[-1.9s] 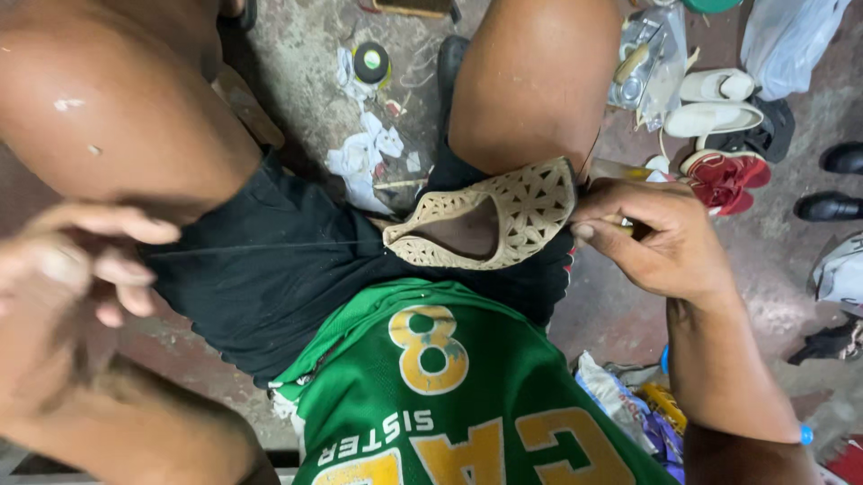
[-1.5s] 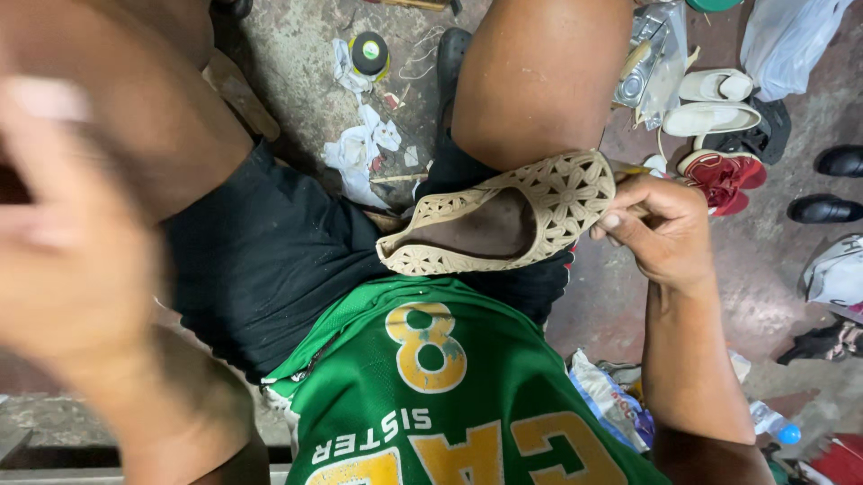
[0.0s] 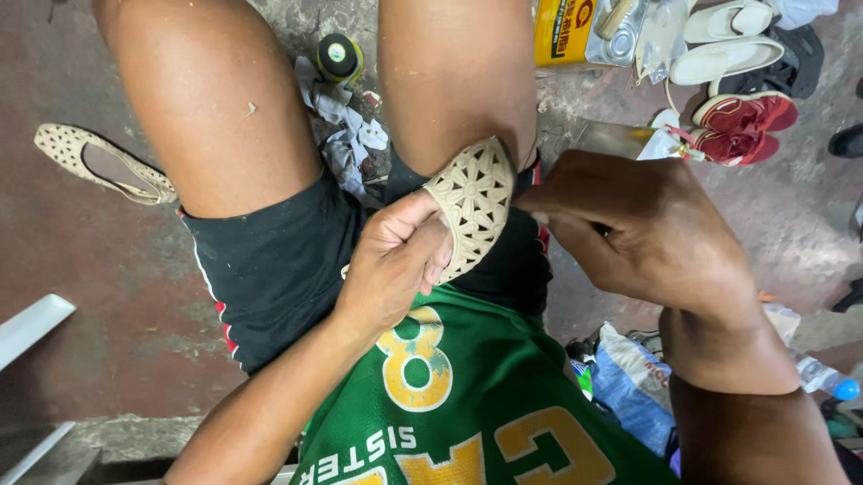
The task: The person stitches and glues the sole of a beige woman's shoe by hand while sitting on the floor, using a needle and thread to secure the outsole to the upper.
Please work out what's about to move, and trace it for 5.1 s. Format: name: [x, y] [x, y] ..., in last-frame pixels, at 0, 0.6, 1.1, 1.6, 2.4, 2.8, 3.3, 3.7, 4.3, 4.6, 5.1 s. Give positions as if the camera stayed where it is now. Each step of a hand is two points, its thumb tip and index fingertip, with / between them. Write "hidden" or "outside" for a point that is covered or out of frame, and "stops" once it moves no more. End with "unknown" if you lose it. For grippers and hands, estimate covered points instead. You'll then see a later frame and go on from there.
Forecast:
beige cut-out flat shoe: [469, 207] [461, 208] [450, 209] [451, 214] [479, 167] [497, 238] [532, 275] [532, 275] [532, 275] [532, 275] [473, 218]
stitching awl with brass handle: [599, 228] hidden hidden [540, 183] [624, 206] [528, 216] [589, 241] [567, 247] [535, 255] [572, 230] [525, 190]
black sewing thread: hidden hidden hidden hidden hidden [486, 215] [510, 245] [485, 284] [540, 258] [533, 218] [522, 156]
left hand: [445, 220]/[472, 214] [445, 225]/[468, 214] [435, 214]/[449, 205] [427, 220]/[440, 213] [555, 210]/[563, 183] [519, 223]/[527, 150] [555, 288]/[618, 139] [537, 292]/[581, 126] [550, 269]/[592, 152] [399, 248]/[398, 202] [373, 228]/[381, 232]
right hand: [550, 217]/[531, 204] [545, 211]/[526, 205] [521, 227]/[514, 204] [518, 214]/[582, 177] [557, 207]/[609, 196] [487, 243]/[490, 214] [530, 267]/[539, 249] [730, 72]/[721, 92] [552, 237]/[539, 194] [547, 259]/[529, 175] [469, 210]/[467, 125]

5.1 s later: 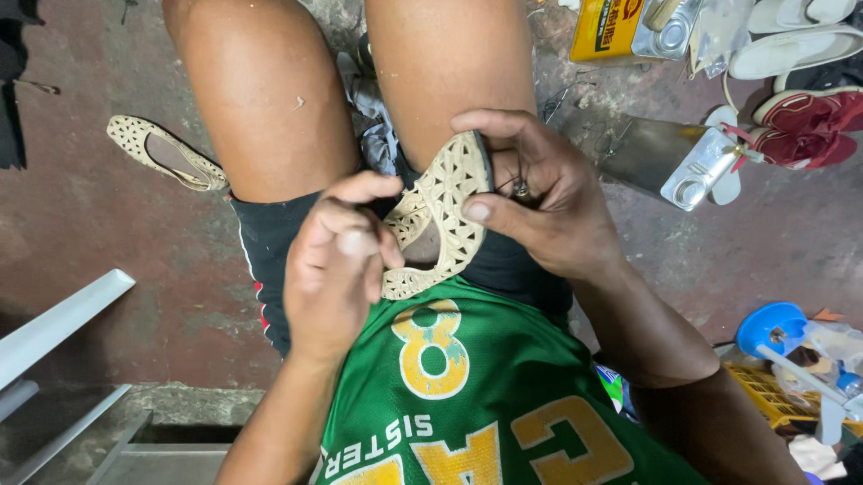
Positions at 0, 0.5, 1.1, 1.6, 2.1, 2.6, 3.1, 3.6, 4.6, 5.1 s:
beige cut-out flat shoe: [434, 222] [443, 215] [419, 215] [458, 205] [427, 223] [427, 227] [433, 241] [433, 249] [337, 267] [366, 234]
stitching awl with brass handle: [520, 189] [517, 187] [520, 174] [526, 180] [544, 227] [521, 197] [539, 149] [510, 164] [372, 267] [408, 252]
black sewing thread: [515, 155] [512, 163] [520, 141] [521, 156] [493, 183] [459, 214] [492, 206] [473, 224] [556, 176] [346, 223]
left hand: [367, 228]/[377, 232] [337, 274]/[311, 317] [323, 249]/[314, 241] [425, 228]/[408, 243] [402, 214]/[395, 252] [382, 259]/[381, 242] [423, 252]/[394, 270] [370, 246]/[378, 230] [315, 251]/[375, 181] [379, 252]/[383, 177]
right hand: [464, 209]/[461, 125] [452, 221]/[445, 136] [464, 216]/[457, 119] [461, 216]/[457, 116] [489, 281]/[496, 125] [481, 216]/[492, 215] [526, 179]/[519, 203] [501, 191]/[491, 227] [417, 274]/[382, 257] [460, 266]/[422, 244]

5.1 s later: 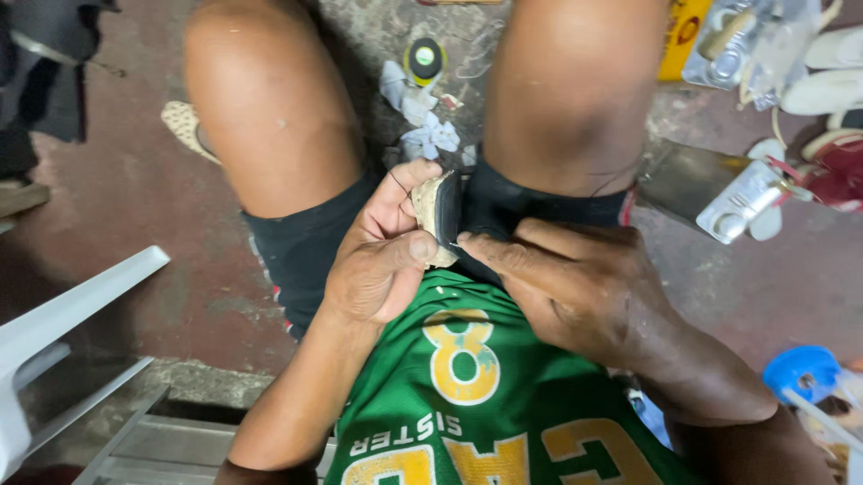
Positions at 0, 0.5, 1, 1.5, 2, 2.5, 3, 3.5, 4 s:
beige cut-out flat shoe: [437, 218] [476, 211] [481, 206] [498, 204] [500, 209] [510, 206] [508, 205] [492, 213] [495, 207]
stitching awl with brass handle: [456, 245] [520, 243] [580, 242] [636, 240] [660, 215] [658, 211] [667, 241] [563, 232] hidden
black sewing thread: [405, 209] [450, 182] [455, 179] [470, 210] [468, 213] [487, 233] hidden hidden hidden
left hand: [428, 242]/[437, 170] [504, 253]/[495, 191] [509, 247]/[501, 184] [399, 223]/[418, 217] [198, 251]/[199, 236] [461, 252]/[458, 244] [500, 218]/[496, 226] [491, 231]/[490, 246] [494, 233]/[498, 244]
right hand: [505, 265]/[473, 238] [550, 271]/[523, 239] [535, 247]/[526, 237] [576, 232]/[578, 223] [614, 216]/[616, 211] [606, 220]/[612, 209] [606, 233]/[596, 214] [604, 243]/[586, 229] [612, 237]/[588, 220]

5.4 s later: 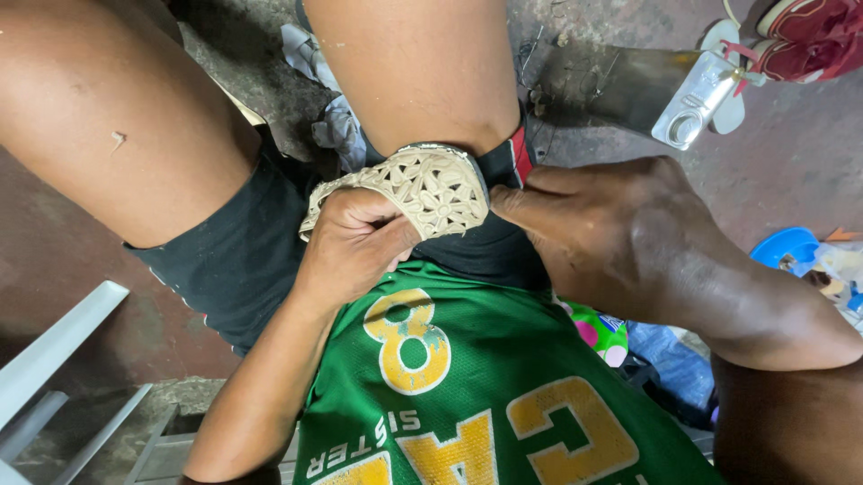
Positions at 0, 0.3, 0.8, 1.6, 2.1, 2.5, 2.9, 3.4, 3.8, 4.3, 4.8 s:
beige cut-out flat shoe: [411, 193] [411, 190] [409, 180] [407, 192] [408, 210] [391, 203] [389, 214] [387, 232] stops
stitching awl with brass handle: hidden hidden hidden [503, 191] [514, 215] [526, 238] [536, 225] [596, 243] [545, 126] [538, 189] [530, 262]
black sewing thread: hidden hidden hidden hidden hidden [504, 230] [447, 239] [502, 309] [499, 306] [495, 296] [508, 290]
left hand: [425, 224]/[428, 231] [429, 221]/[429, 230] [421, 208]/[407, 232] [409, 223]/[412, 223] [434, 257]/[387, 219] [496, 243]/[496, 219] [421, 248]/[413, 151] [504, 308]/[539, 198] [513, 317]/[531, 189] [525, 303]/[522, 174] [511, 294]/[504, 203]
right hand: [524, 248]/[512, 216] [551, 231]/[525, 215] [519, 209]/[487, 193] [493, 214]/[569, 191] [532, 225]/[599, 206] [495, 281]/[509, 222] [481, 257]/[494, 249] [509, 276]/[527, 259] [585, 99]/[611, 113] [681, 155]/[646, 140] [505, 288]/[496, 203]

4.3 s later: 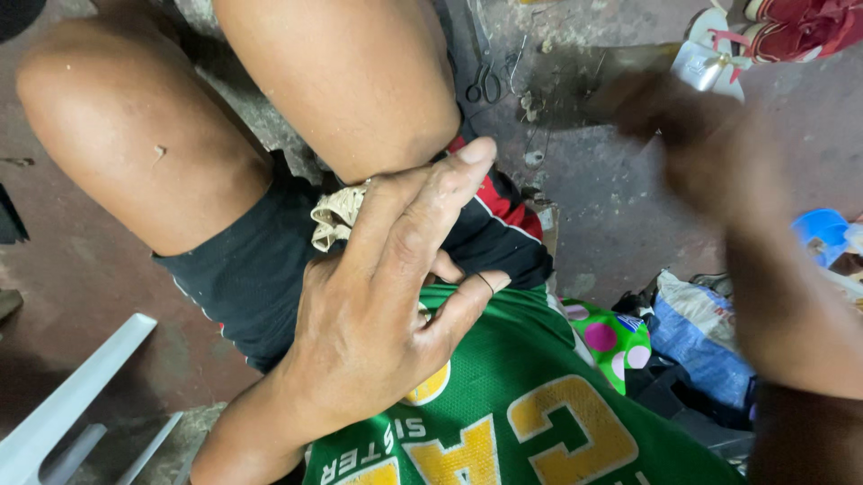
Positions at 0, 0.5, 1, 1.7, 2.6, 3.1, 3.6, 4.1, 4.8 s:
beige cut-out flat shoe: [337, 216] [337, 216] [387, 208] [383, 183] [403, 176] [374, 200] [360, 205] [363, 216] [384, 226]
stitching awl with brass handle: [518, 176] [513, 244] [468, 190] [482, 159] [492, 154] [497, 206] [439, 179] [489, 157] [483, 121]
black sewing thread: [485, 282] [486, 268] [434, 236] [392, 211] [390, 213] [406, 193] [425, 171] [431, 176] [444, 184]
left hand: [499, 276]/[467, 145] [486, 268]/[458, 175] [380, 245]/[371, 223] [220, 271]/[229, 296] [386, 224]/[361, 244] [377, 213]/[358, 248] [332, 233]/[313, 262] [374, 232]/[379, 232] [391, 244]/[371, 263]
right hand: [667, 135]/[631, 124] [492, 271]/[474, 189] [434, 247]/[398, 156] [433, 198]/[411, 114] [450, 199]/[429, 117] [470, 262]/[456, 108] [402, 247]/[424, 195] [465, 178]/[466, 193] [461, 147]/[465, 186]

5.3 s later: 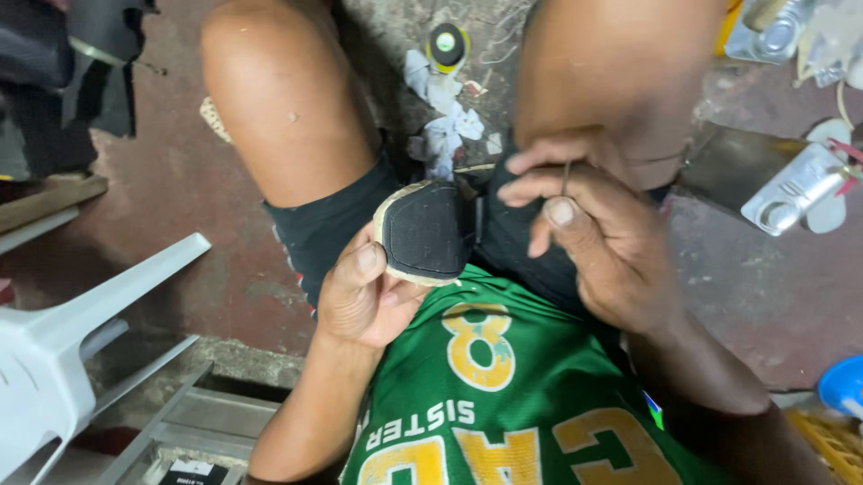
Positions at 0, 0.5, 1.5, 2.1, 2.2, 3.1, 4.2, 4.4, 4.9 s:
beige cut-out flat shoe: [423, 232] [434, 238] [457, 186] [464, 188] [464, 188] [468, 188] [498, 193] [503, 191] [512, 192]
stitching awl with brass handle: [566, 178] [414, 271] hidden [572, 246] [568, 256] hidden [674, 221] stops
black sewing thread: [654, 159] [654, 159] hidden hidden hidden hidden [488, 217] [482, 216] [493, 211]
left hand: [372, 250]/[426, 210] [368, 254]/[445, 206] [481, 244]/[482, 213] [490, 242]/[486, 213] [491, 241]/[488, 211] [516, 246]/[511, 223] [204, 246]/[202, 241] [461, 249]/[447, 214] [468, 228]/[464, 225]
right hand: [554, 202]/[515, 190] [469, 285]/[437, 268] [548, 260]/[509, 229] [530, 247]/[508, 233] [532, 240]/[509, 224] [563, 257]/[539, 232] [622, 225]/[616, 220] stops

